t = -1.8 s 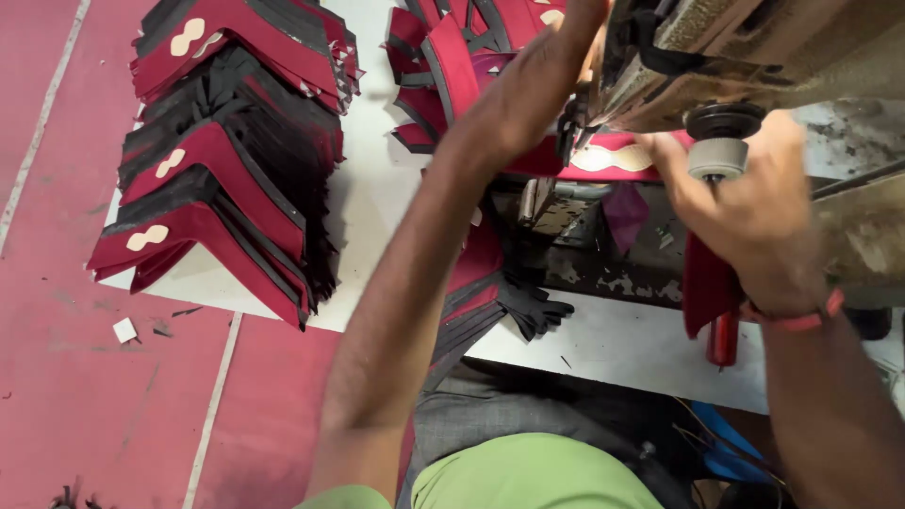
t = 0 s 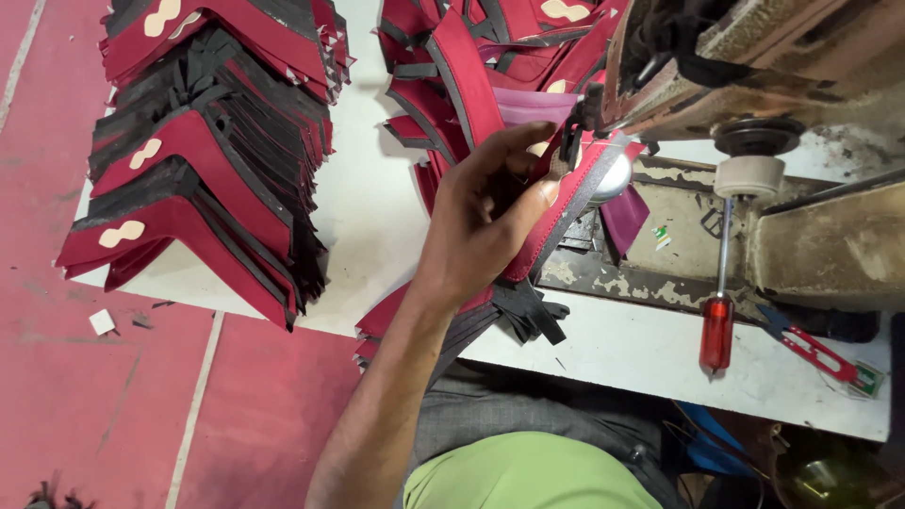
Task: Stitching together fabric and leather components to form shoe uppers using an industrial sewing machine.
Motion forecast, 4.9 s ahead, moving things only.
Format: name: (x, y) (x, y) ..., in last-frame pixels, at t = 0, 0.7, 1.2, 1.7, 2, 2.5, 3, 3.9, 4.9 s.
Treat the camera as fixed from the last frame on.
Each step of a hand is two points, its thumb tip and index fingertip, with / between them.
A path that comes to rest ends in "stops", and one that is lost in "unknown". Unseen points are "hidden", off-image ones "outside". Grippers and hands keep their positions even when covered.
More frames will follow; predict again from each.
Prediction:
red shoe upper with black trim and cream patches: (563, 191) (598, 64) (498, 78) stops
red shoe upper with black trim and cream patches: (393, 307) (393, 307) (472, 267) (560, 342) (572, 318) (523, 249) (502, 224) (500, 224) (511, 205)
left hand: (548, 190)/(553, 133) (558, 95)/(587, 90) (468, 298)/(450, 258) (559, 406)/(562, 383) (529, 263)/(481, 203) (540, 173)/(552, 135) (538, 162)/(555, 123) (517, 197)/(519, 136) (523, 184)/(539, 78)

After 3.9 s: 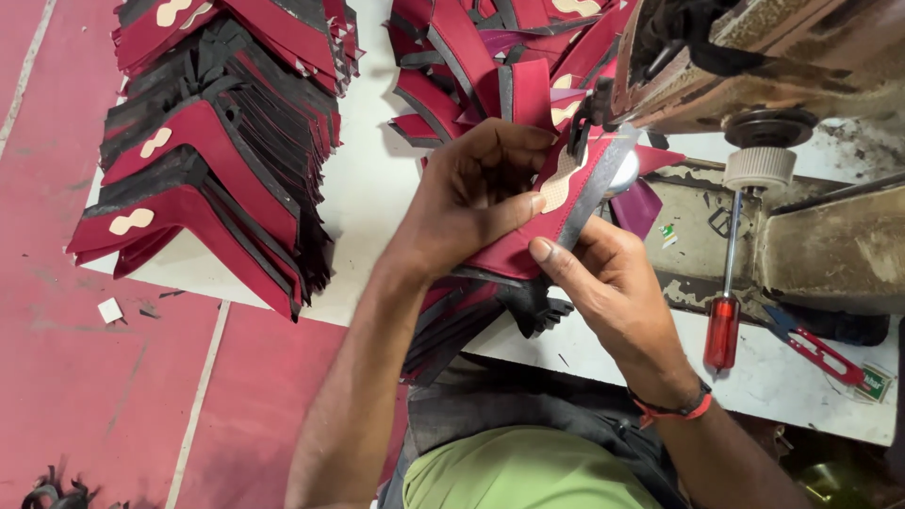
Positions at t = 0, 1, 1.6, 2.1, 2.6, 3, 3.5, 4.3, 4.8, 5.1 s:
red shoe upper with black trim and cream patches: (534, 238) (547, 220) (551, 210) (582, 197) (614, 187) (651, 150) (589, 160) (561, 124) (567, 116) (564, 179)
left hand: (545, 206)/(549, 144) (551, 192)/(574, 86) (568, 175)/(587, 82) (558, 174)/(544, 92) (529, 131)/(507, 54) (564, 156)/(584, 130) (546, 171)/(548, 157) (553, 196)/(543, 171) (569, 193)/(563, 162) (557, 183)/(560, 79)
right hand: (531, 244)/(526, 249) (553, 250)/(533, 272) (577, 233)/(559, 254) (635, 202)/(620, 234) (742, 233)/(750, 203) (646, 255)/(653, 230) (590, 229)/(587, 184) (553, 279)/(574, 212) (594, 272)/(604, 237) (518, 260)/(533, 244)

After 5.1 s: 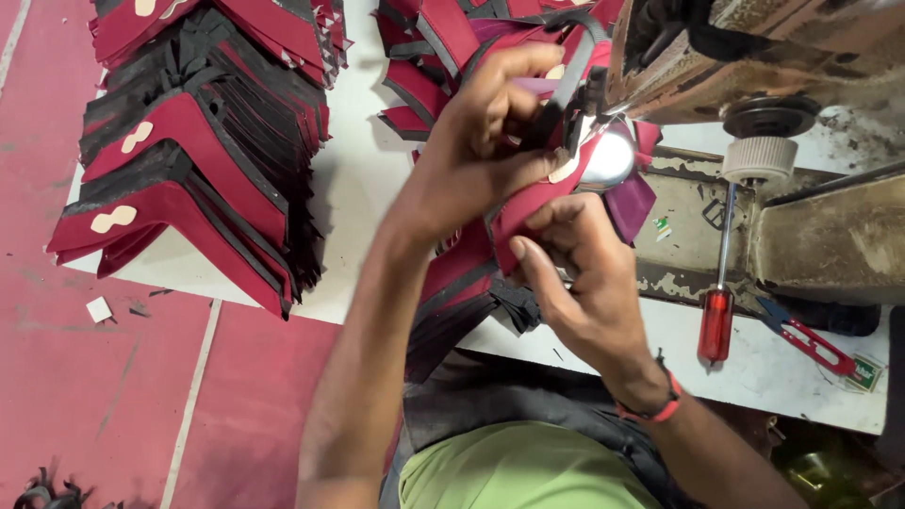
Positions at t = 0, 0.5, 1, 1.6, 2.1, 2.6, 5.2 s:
red shoe upper with black trim and cream patches: (563, 163) (558, 158) (548, 109) (549, 103) (648, 146) (524, 205) (489, 54)
left hand: (554, 171)/(556, 63) (565, 158)/(589, 75) (561, 151)/(545, 71) (559, 147)/(545, 70) outside/(560, 92) (541, 164)/(555, 132) (481, 172)/(479, 135)
right hand: (516, 250)/(531, 233) (544, 244)/(547, 223) (616, 224)/(604, 209) (797, 242)/(818, 195) (678, 155)/(705, 172) (517, 275)/(509, 239) (805, 306)/(826, 285)

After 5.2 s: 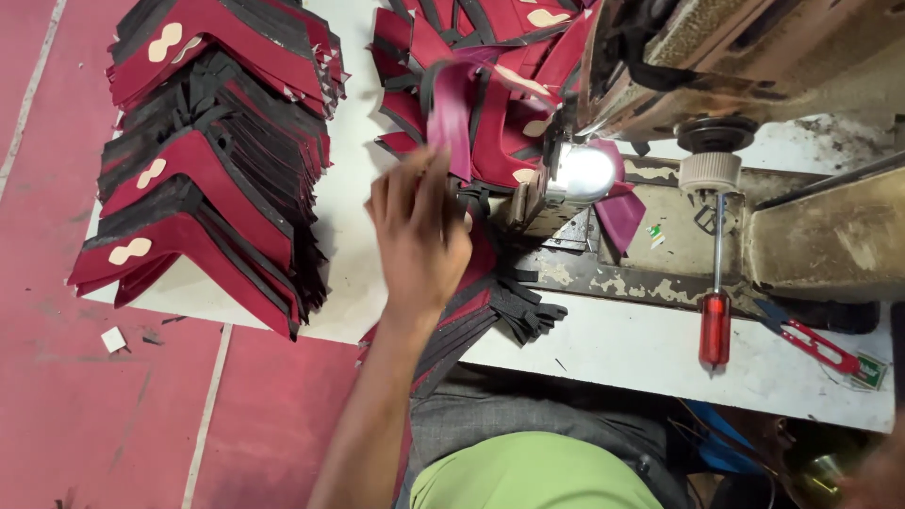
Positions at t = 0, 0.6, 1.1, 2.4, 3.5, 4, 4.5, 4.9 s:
red shoe upper with black trim and cream patches: (478, 260) (447, 295) (510, 326) (532, 299) (462, 216) (451, 222) (444, 223) (454, 226)
left hand: (461, 187)/(457, 152) (467, 314)/(448, 283) (518, 379)/(511, 322) (540, 320)/(499, 229) (507, 167)/(509, 130) (508, 172)/(515, 140) (473, 199)/(500, 139) (485, 201)/(502, 138)
right hand: (779, 300)/(796, 277) (563, 328)/(563, 314) (572, 338)/(565, 310) (572, 302)/(559, 285) (502, 229)/(492, 262) (495, 234)/(483, 268) (480, 241)/(473, 256) (487, 241)/(478, 253)

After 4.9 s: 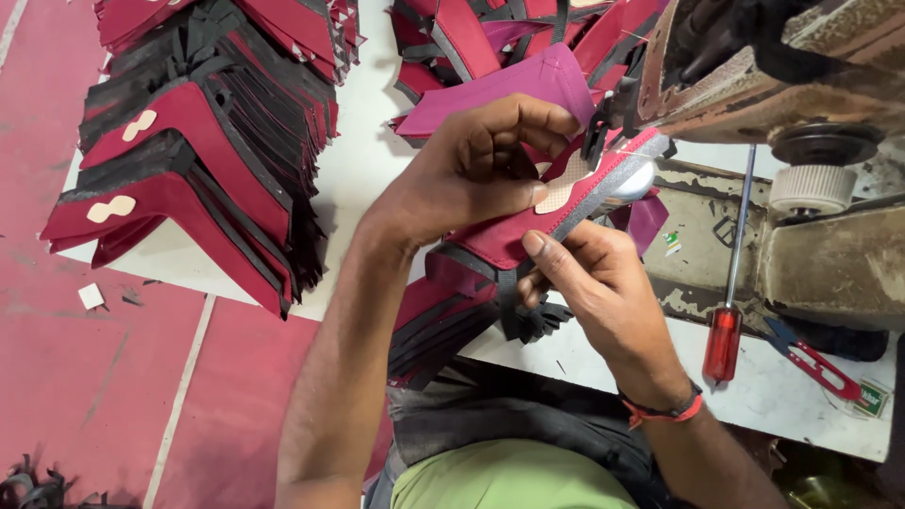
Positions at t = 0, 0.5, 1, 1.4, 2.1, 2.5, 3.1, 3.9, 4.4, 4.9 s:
red shoe upper with black trim and cream patches: (523, 233) (569, 248) (593, 242) (538, 211) (590, 208) (588, 207) (598, 200) (615, 156) (573, 159) (578, 154)
left hand: (537, 202)/(568, 134) (566, 206)/(570, 145) (583, 197)/(587, 131) (557, 178)/(614, 114) (571, 176)/(562, 93) (564, 169)/(550, 86) (590, 113)/(608, 90) (553, 181)/(556, 172) (557, 198)/(557, 173) (575, 197)/(572, 165)
right hand: (533, 245)/(520, 256) (582, 260)/(554, 262) (619, 254)/(600, 275) (547, 239)/(527, 268) (633, 211)/(621, 245) (636, 200)/(621, 233) (630, 245)/(642, 204) (510, 271)/(539, 227) (567, 276)/(581, 239) (604, 271)/(611, 238)

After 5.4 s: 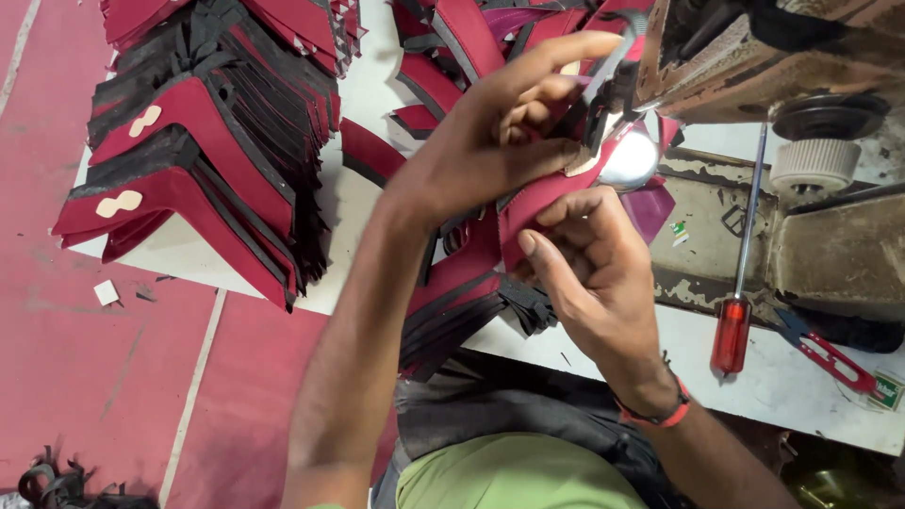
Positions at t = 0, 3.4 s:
red shoe upper with black trim and cream patches: (568, 170) (723, 179)
left hand: (572, 166)/(613, 63) outside
right hand: (526, 246)/(545, 229) (835, 188)/(873, 183)

